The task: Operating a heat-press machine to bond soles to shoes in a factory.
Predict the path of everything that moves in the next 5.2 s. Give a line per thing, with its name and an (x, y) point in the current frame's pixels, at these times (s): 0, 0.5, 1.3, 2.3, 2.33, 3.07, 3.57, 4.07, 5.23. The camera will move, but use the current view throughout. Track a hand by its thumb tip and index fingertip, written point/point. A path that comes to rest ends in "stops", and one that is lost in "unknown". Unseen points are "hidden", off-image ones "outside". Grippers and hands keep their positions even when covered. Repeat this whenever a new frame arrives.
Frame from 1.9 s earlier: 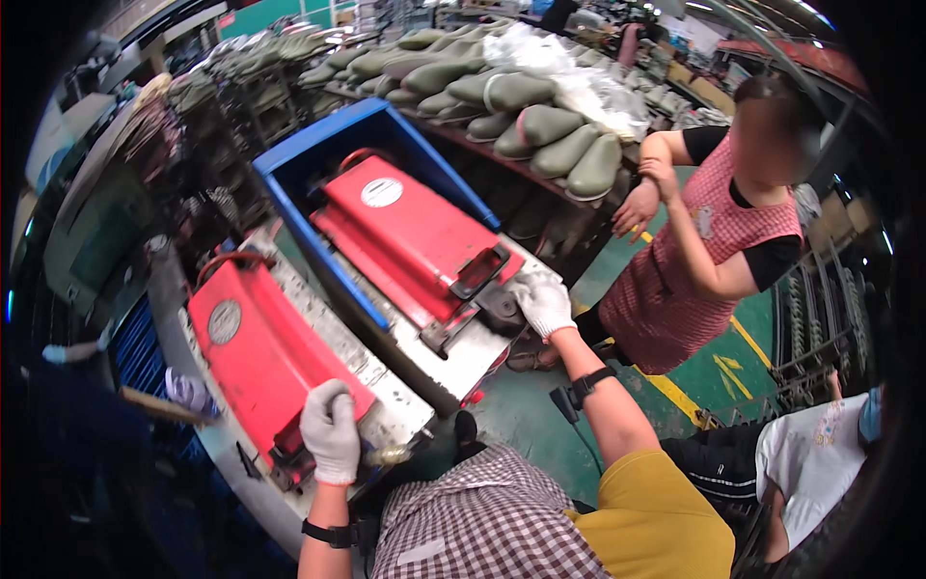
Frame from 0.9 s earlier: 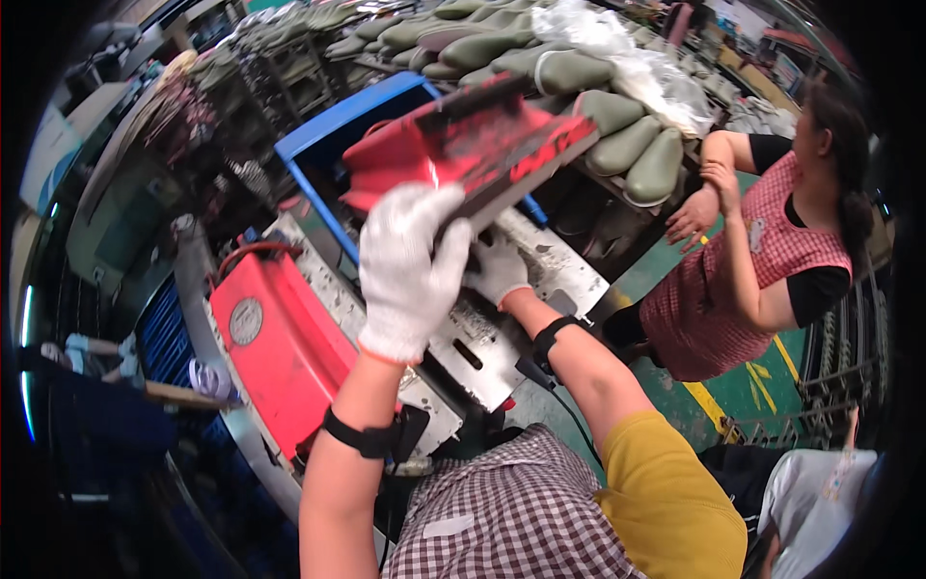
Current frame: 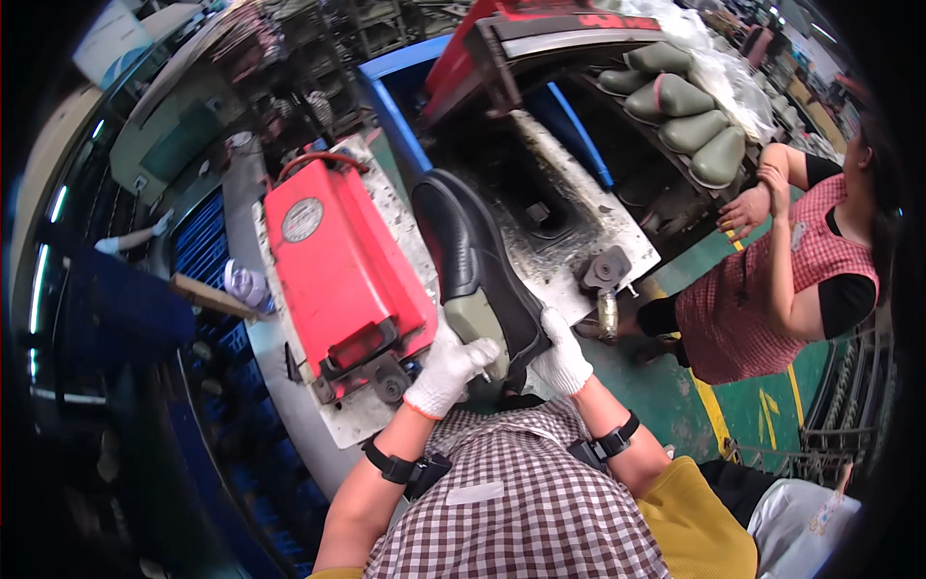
red press lid: (528, 46) (528, 46) (528, 46) (528, 46) (528, 46) (528, 46) (528, 46) (528, 46) (551, 144)
black shoe on last: (477, 275) (357, 360) (266, 471) (270, 476) (270, 476) hidden hidden hidden hidden
black shoe on last: hidden hidden hidden (335, 571) (333, 572) (364, 361) (556, 207) (515, 173) hidden
left hand: (493, 341)/(468, 285) (375, 429)/(359, 384) (265, 473)/(262, 478) (332, 562)/(333, 563) (332, 562)/(332, 565) (347, 444)/(354, 382) (387, 223)/(359, 193) (473, 13)/outside (582, 134)/(591, 77)
right hand: (546, 304)/(515, 288) (429, 396)/(409, 369) (438, 382)/(419, 358) (433, 372)/(425, 347) (433, 376)/(424, 351) (399, 433)/(386, 351) (559, 249)/(571, 208) (529, 215)/(521, 179) (576, 231)/(587, 208)

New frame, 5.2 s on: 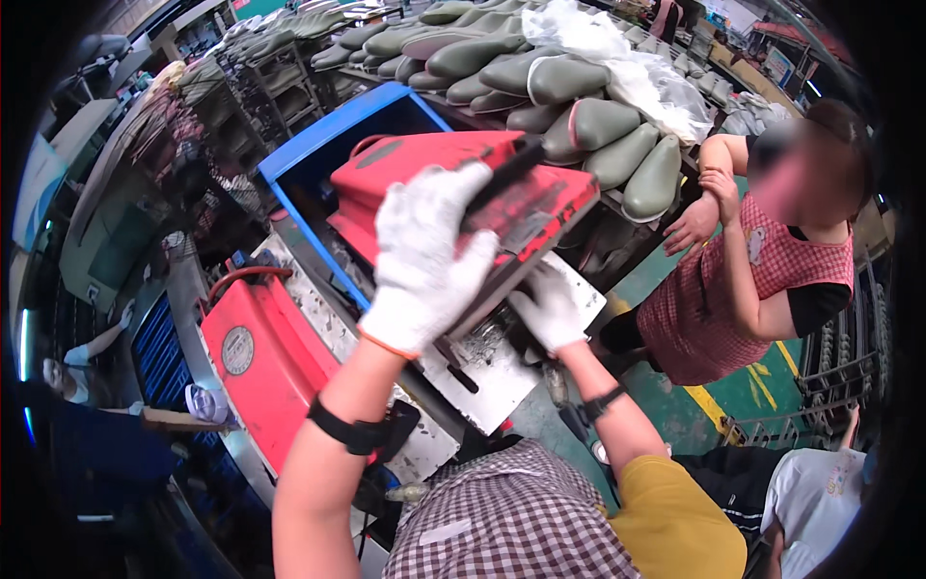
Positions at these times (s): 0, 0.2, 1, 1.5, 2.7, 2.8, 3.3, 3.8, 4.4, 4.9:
red press lid: (470, 203) (450, 219) (443, 245) stops
brass-handled locking lever: (554, 379) (554, 379) (568, 335) stops
brass-handled locking lever: (398, 494) (398, 494) (398, 494) (398, 494) (381, 483) stops
left hand: (482, 234)/(480, 165) (500, 300)/(508, 251) (502, 345)/(514, 317) (319, 471)/(312, 460) (361, 444)/(342, 443) stops
right hand: (510, 301)/(517, 270) (572, 344)/(575, 334) (591, 322)/(586, 325) (439, 453)/(435, 446) (386, 487)/(391, 465) stops

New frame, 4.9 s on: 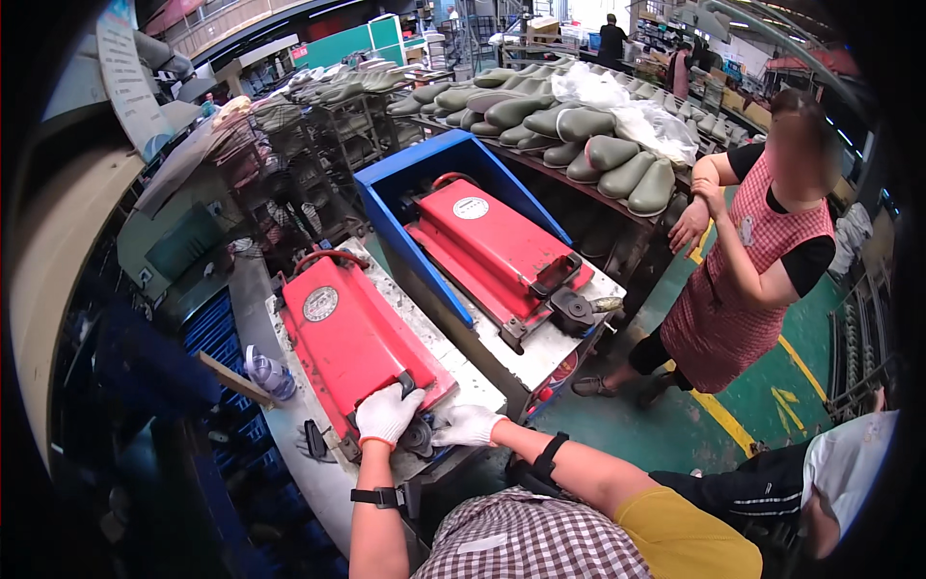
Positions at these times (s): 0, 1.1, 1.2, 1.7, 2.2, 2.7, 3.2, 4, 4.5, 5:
red press lid: (356, 340) (356, 340) (356, 340) (356, 340) (356, 340) (356, 340) (357, 337) (303, 285) (290, 288) (292, 286)
brass-handled locking lever: (431, 433) (431, 434) (430, 434) (430, 433) (430, 434) (432, 462) (417, 471) stops
black shoe on last: hidden hidden hidden hidden hidden hidden hidden (350, 353) (354, 355) (320, 490)
right hand: (433, 442)/(440, 431) (434, 441)/(439, 430) (433, 442)/(439, 431) (432, 441)/(440, 431) (432, 439)/(443, 428) (420, 468)/(431, 484) (396, 478)/(426, 500) (353, 384)/(359, 339) (356, 353)/(359, 336) (330, 486)/(315, 467)

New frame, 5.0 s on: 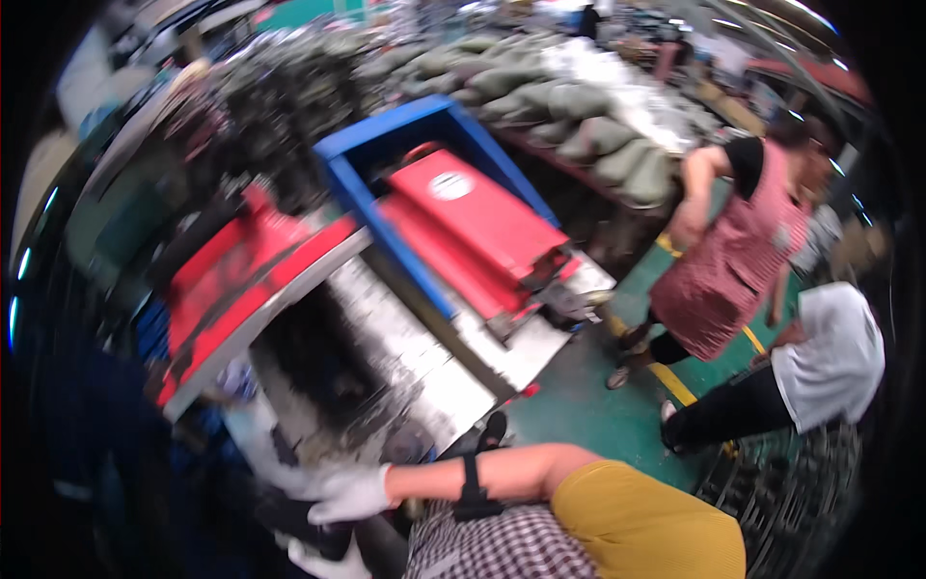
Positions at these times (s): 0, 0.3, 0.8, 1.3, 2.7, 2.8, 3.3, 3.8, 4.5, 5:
red press lid: (246, 289) (246, 289) (246, 289) (246, 289) (246, 289) (246, 289) (246, 289) (286, 266) (309, 355) (311, 348)
brass-handled locking lever: (409, 456) (409, 456) (409, 456) (409, 456) (409, 456) (409, 456) (409, 456) (409, 456) (403, 490) (438, 464)
black shoe on last: (304, 518) (323, 564) (291, 571) (275, 571) hidden hidden hidden hidden hidden hidden
black shoe on last: hidden hidden hidden hidden (335, 419) (330, 394) (314, 345) (315, 334) hidden hidden
left hand: (323, 526)/(299, 501) (315, 572)/(315, 565) (280, 570)/(278, 570) outside (347, 484)/(318, 466) (303, 504)/(252, 482) (203, 453)/(134, 434) (257, 202)/(233, 222) (404, 399)/(396, 395) (413, 405)/(397, 405)
right hand: (316, 518)/(294, 494) (389, 452)/(367, 434) (396, 450)/(381, 441) (397, 444)/(385, 438) (365, 428)/(346, 392) (341, 383)/(327, 345) (328, 371)/(317, 333) (320, 383)/(317, 344) (430, 491)/(413, 492) (465, 437)/(455, 445)

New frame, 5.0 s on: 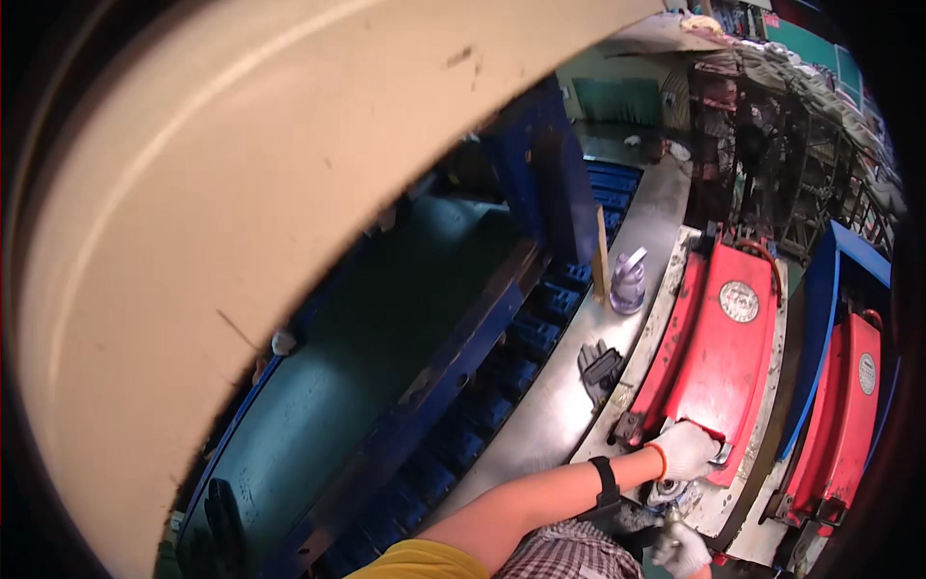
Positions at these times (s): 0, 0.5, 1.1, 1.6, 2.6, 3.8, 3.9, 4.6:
left hand: (703, 470)/(697, 457) (725, 452)/(710, 446) (802, 537)/(828, 513) unknown

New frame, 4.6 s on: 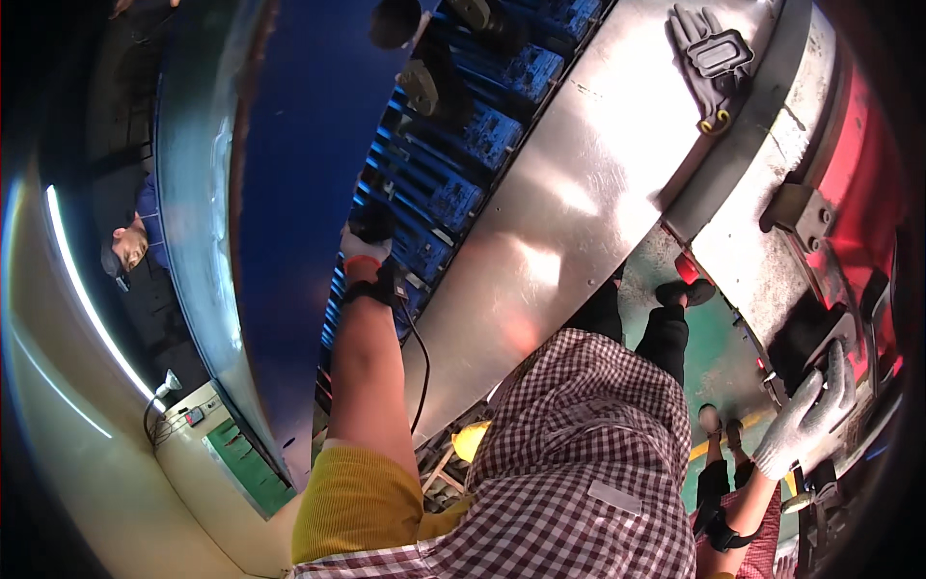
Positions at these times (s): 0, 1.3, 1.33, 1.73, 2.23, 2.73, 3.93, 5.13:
brass-handled locking lever: (809, 404) (809, 404) (809, 404) (809, 404) (809, 404) (809, 404) (809, 404) (803, 378)
black shoe on last: (372, 220) (851, 461) (851, 459) hidden hidden hidden hidden hidden
right hand: (821, 373)/(838, 345) (822, 505)/(849, 458) (826, 501)/(848, 461) unknown

